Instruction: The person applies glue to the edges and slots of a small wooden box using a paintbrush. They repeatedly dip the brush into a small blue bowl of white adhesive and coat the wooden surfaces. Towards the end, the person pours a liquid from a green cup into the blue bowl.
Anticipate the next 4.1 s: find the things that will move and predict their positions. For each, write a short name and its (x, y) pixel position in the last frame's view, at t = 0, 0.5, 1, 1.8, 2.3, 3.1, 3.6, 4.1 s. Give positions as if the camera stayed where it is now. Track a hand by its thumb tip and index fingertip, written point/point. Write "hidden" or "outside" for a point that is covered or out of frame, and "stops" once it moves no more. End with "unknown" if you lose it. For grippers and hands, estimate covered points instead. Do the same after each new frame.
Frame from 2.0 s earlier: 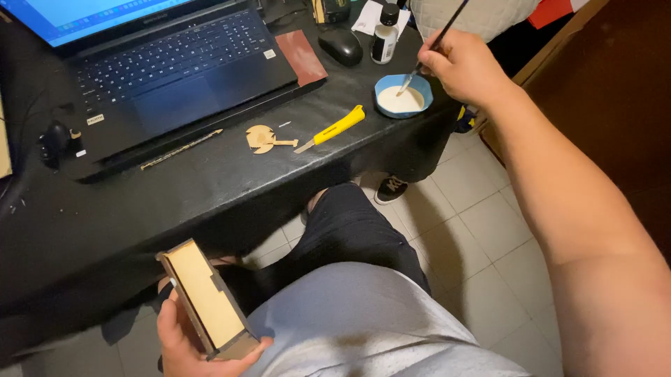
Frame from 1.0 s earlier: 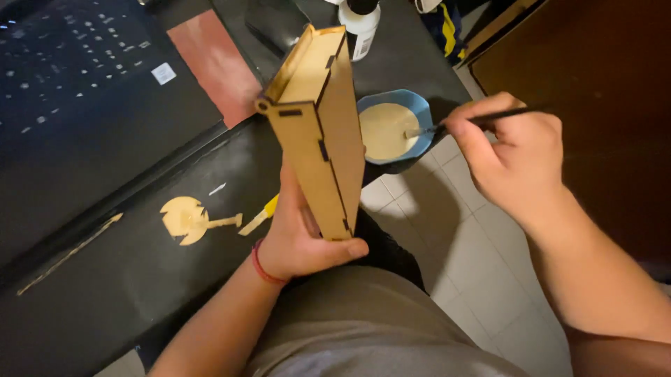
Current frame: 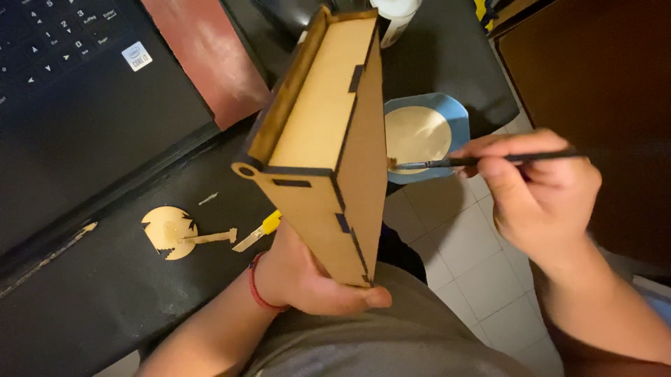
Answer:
small laser-cut wooden box: (325, 147) (328, 141) (327, 142) (324, 236) outside outside outside outside
black-handled paintbrush: (485, 160) (513, 123) (507, 144) (612, 190) outside outside outside outside
left hand: (383, 295)/(366, 211) (380, 291)/(340, 169) (384, 291)/(360, 183) (347, 345)/(265, 202) outside outside outside outside
right hand: (487, 159)/(481, 154) (505, 118)/(494, 130) (496, 136)/(499, 145) outside unknown

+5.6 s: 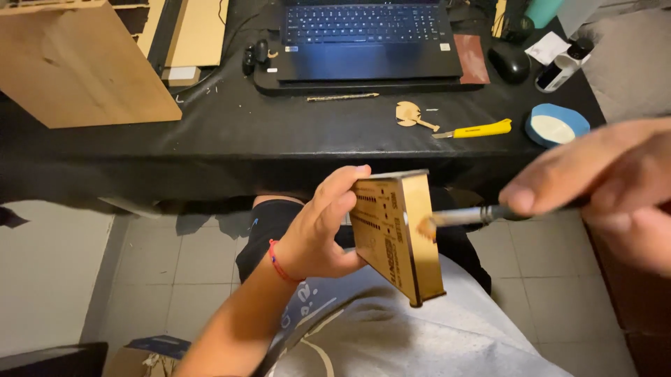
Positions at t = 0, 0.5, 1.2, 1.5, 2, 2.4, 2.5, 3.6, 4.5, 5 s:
small laser-cut wooden box: (398, 232) (399, 240) (397, 244) (396, 235) (399, 235) (393, 234) (396, 238) (390, 236) (389, 219) (383, 212)
black-handled paintbrush: (519, 210) (525, 202) (537, 236) (539, 237) (527, 212) (514, 221) (507, 226) (519, 208) (510, 220) (508, 250)
left hand: (381, 243)/(355, 197) (377, 244)/(353, 204) (380, 242)/(352, 202) (377, 236)/(349, 193) (379, 236)/(356, 193) (382, 238)/(352, 191) (382, 236)/(351, 192) (382, 242)/(348, 188) (377, 227)/(338, 180) (375, 231)/(335, 171)
right hand: (615, 192)/(609, 224) (605, 210)/(600, 183) (607, 235)/(555, 225) (613, 257)/(558, 222) (585, 213)/(535, 193) (588, 233)/(565, 211) (576, 236)/(504, 212) (579, 214)/(519, 189) (579, 225)/(507, 196) (573, 218)/(526, 225)

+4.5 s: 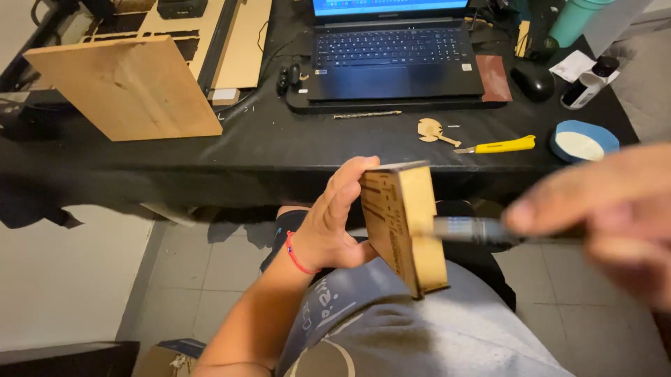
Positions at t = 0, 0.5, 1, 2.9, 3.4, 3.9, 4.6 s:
small laser-cut wooden box: (404, 226) (398, 220) (398, 217) (366, 185) (381, 163) (388, 161) (375, 167)
black-handled paintbrush: (519, 229) (512, 254) (539, 257) hidden hidden (591, 212) (417, 235)
left hand: (394, 236)/(357, 187) (391, 239)/(354, 180) (385, 237)/(349, 179) (385, 268)/(377, 178) (398, 244)/(375, 154) (354, 209)/(403, 178) (361, 236)/(371, 180)
right hand: (586, 235)/(516, 206) (573, 225)/(528, 231) outside/(667, 177) unknown

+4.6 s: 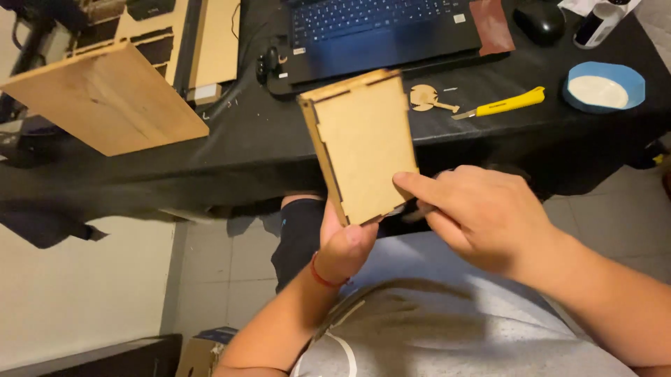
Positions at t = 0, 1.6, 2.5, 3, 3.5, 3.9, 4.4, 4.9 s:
small laser-cut wooden box: (360, 147) (389, 198) (590, 182) (607, 143) (608, 144) (610, 130) (616, 139) (619, 138)
black-handled paintbrush: (414, 215) hidden outside outside outside outside outside outside
left hand: (351, 223)/(359, 160) (339, 202)/(355, 202) (528, 170)/(563, 153) (551, 144)/(567, 133) (553, 150)/(563, 138) (551, 139)/(561, 125) (552, 149)/(559, 137) (554, 152)/(560, 135)
right hand: (432, 208)/(404, 179) outside outside (655, 54)/(652, 60) (667, 64)/(656, 68) (653, 66)/(647, 67) (669, 80)/(668, 76) outside

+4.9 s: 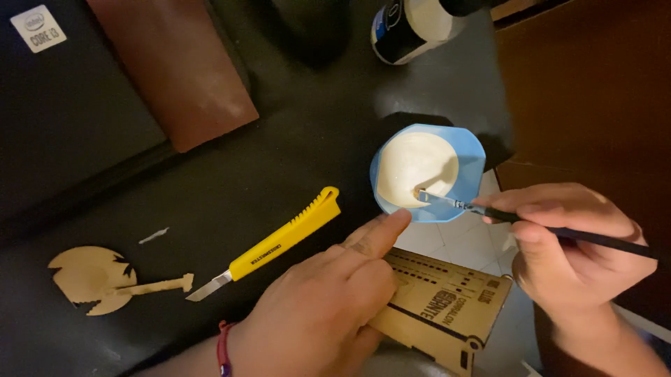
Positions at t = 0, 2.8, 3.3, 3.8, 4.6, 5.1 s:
small laser-cut wooden box: (440, 308) hidden hidden outside outside outside
black-handled paintbrush: (535, 223) hidden outside outside hidden hidden
right hand: (515, 226)/(520, 214) outside outside outside unknown

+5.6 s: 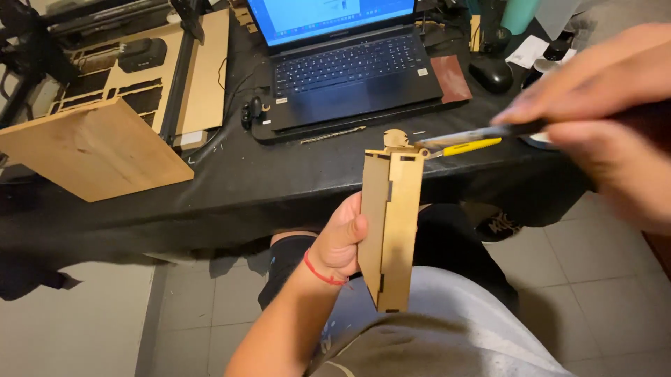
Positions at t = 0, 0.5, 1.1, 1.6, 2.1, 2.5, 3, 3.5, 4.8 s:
small laser-cut wooden box: (392, 228) (396, 230) (393, 227) (394, 233) (394, 235) (395, 229) (393, 234) (395, 246) (390, 236)
black-handled paintbrush: (519, 130) (534, 113) (485, 237) (549, 173) (532, 184) (515, 176) (476, 240) (498, 247) (486, 313)
left hand: (365, 222)/(404, 197) (369, 224)/(408, 198) (370, 227)/(407, 203) (367, 229)/(408, 204) (369, 229)/(408, 203) (373, 231)/(401, 191) (368, 233)/(408, 210) (369, 240)/(404, 211) (367, 233)/(402, 207)
right hand: (562, 112)/(526, 118) (568, 71)/(583, 60) (527, 258)/(513, 221) (618, 162)/(557, 155) (575, 166)/(529, 180) (508, 174)/(506, 184) (491, 270)/(499, 252) (536, 293)/(527, 258) (525, 342)/(489, 282)

